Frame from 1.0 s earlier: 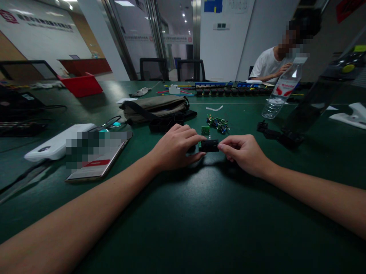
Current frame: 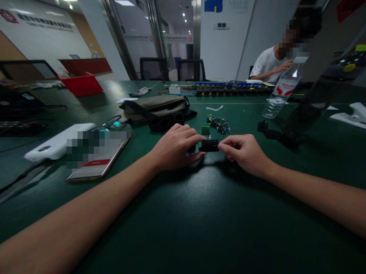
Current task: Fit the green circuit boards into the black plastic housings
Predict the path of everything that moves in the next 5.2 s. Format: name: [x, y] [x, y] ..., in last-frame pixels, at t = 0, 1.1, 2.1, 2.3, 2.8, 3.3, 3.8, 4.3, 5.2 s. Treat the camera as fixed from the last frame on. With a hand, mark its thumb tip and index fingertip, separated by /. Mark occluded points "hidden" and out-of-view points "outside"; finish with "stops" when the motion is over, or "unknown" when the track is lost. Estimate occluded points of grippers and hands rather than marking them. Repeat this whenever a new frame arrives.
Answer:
right hand: [218, 147]/[219, 152] [218, 148]/[219, 153] [218, 147]/[218, 153] [218, 148]/[219, 153] [218, 147]/[218, 152] [217, 148]/[218, 152] [218, 148]/[218, 152] [217, 148]/[219, 152] [215, 162]/[210, 141]

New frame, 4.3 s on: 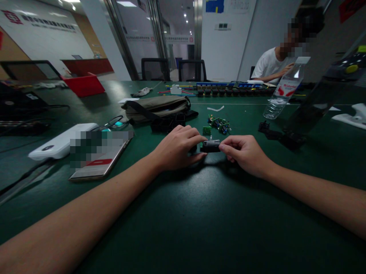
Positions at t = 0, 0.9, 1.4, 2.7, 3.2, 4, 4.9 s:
flat black plastic housing cover: [211, 146] [211, 146] [213, 150] [224, 148] [224, 149] hidden hidden
green circuit board with blue components: hidden hidden [208, 140] [205, 148] [206, 146] [212, 155] [212, 157]
left hand: [204, 154]/[207, 143] [205, 154]/[206, 143] [205, 157]/[207, 147] [201, 155]/[208, 147] [200, 153]/[209, 144] [207, 162]/[215, 150] [207, 165]/[207, 157]
right hand: [219, 148]/[220, 153] [216, 162]/[211, 142] [217, 157]/[213, 151] [225, 143]/[234, 151] [221, 145]/[231, 153] [215, 164]/[215, 157] [214, 165]/[213, 159]

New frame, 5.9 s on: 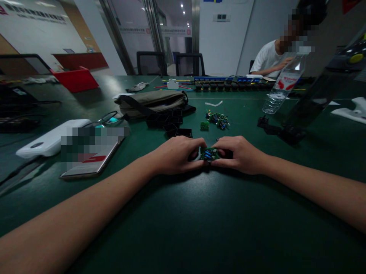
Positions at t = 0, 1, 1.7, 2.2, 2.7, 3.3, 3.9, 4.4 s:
right hand: [211, 164]/[214, 157] [211, 164]/[218, 159] [211, 164]/[216, 159] outside outside [215, 161]/[209, 146] [212, 161]/[210, 152] [212, 161]/[209, 151]

